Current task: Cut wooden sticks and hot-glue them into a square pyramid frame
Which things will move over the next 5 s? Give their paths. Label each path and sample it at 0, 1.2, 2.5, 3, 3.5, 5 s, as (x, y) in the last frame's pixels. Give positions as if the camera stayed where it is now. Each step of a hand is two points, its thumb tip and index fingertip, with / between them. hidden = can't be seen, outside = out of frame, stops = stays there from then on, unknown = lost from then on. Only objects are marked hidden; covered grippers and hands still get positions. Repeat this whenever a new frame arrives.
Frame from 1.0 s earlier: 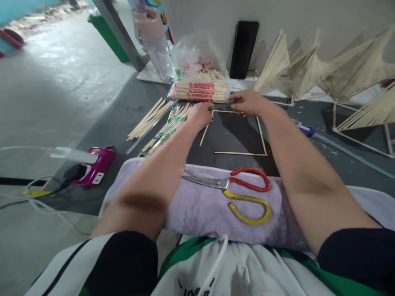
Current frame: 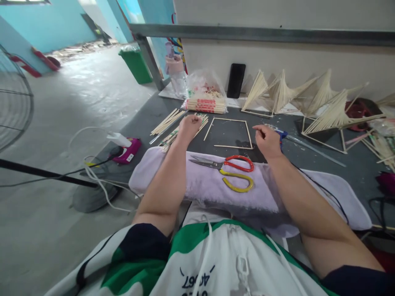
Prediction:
left hand: (201, 120)/(201, 123) (208, 136)/(204, 139) (215, 144)/(216, 146) (204, 134)/(204, 136) (207, 134)/(206, 137) (215, 146)/(212, 139)
right hand: (257, 132)/(251, 130) (247, 150)/(245, 146) (245, 148)/(245, 149) (243, 142)/(241, 142) (225, 142)/(224, 142) (222, 118)/(216, 117)

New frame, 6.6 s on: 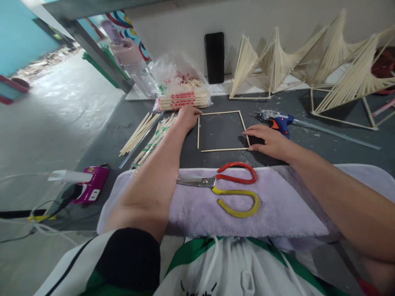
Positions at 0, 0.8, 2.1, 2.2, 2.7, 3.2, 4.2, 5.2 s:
left hand: (197, 117)/(204, 115) (198, 119)/(204, 117) (198, 122)/(205, 120) stops
right hand: (247, 148)/(239, 136) (248, 148)/(240, 135) (248, 148)/(241, 140) (248, 149)/(243, 143) (247, 149)/(245, 149) (247, 149)/(246, 150) (251, 142)/(245, 142) (255, 152)/(242, 140)

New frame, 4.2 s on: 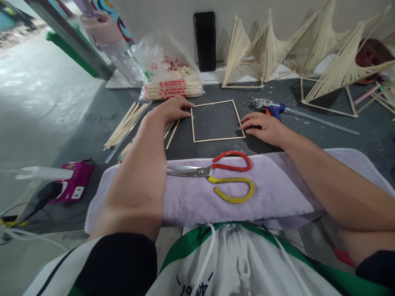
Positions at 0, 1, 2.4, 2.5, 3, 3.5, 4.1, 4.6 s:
right hand: (244, 132)/(239, 131) (248, 142)/(236, 130) (247, 138)/(238, 129) (247, 138)/(238, 129) (246, 138)/(237, 129) (233, 130)/(226, 125) (206, 141)/(203, 142) (201, 142)/(201, 142)

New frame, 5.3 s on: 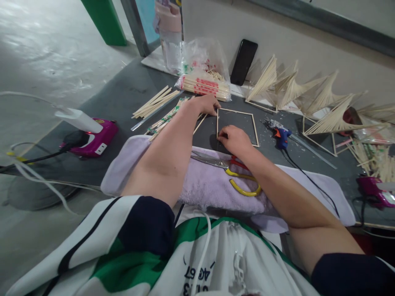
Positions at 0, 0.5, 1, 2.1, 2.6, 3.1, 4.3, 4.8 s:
blue hot glue gun: (281, 133) (281, 133) (281, 133) (281, 133) (281, 134) (283, 129) (250, 137) (245, 137)
right hand: (219, 138)/(218, 139) (221, 138)/(218, 138) (231, 137)/(226, 137) (229, 138)/(225, 139) (285, 129)/(284, 131) (282, 133)/(284, 133) (235, 147)/(239, 142) (232, 147)/(235, 142)

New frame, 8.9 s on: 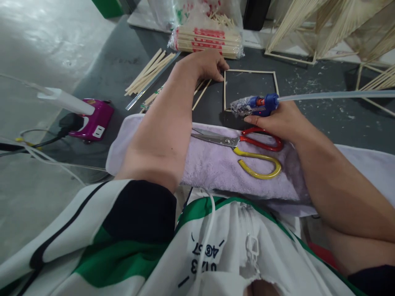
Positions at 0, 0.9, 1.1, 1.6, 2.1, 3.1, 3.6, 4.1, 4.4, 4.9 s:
blue hot glue gun: (259, 104) (260, 104) (260, 104) (257, 107) (256, 106) (260, 107) (258, 108) (261, 108) (263, 109) (273, 98)
right hand: (245, 119)/(244, 112) (244, 118)/(246, 112) (244, 119)/(245, 111) (241, 123)/(243, 115) (241, 122)/(241, 114) (244, 123)/(251, 118) (241, 123)/(250, 118) (245, 122)/(257, 119) (246, 124)/(255, 120) (250, 116)/(257, 109)

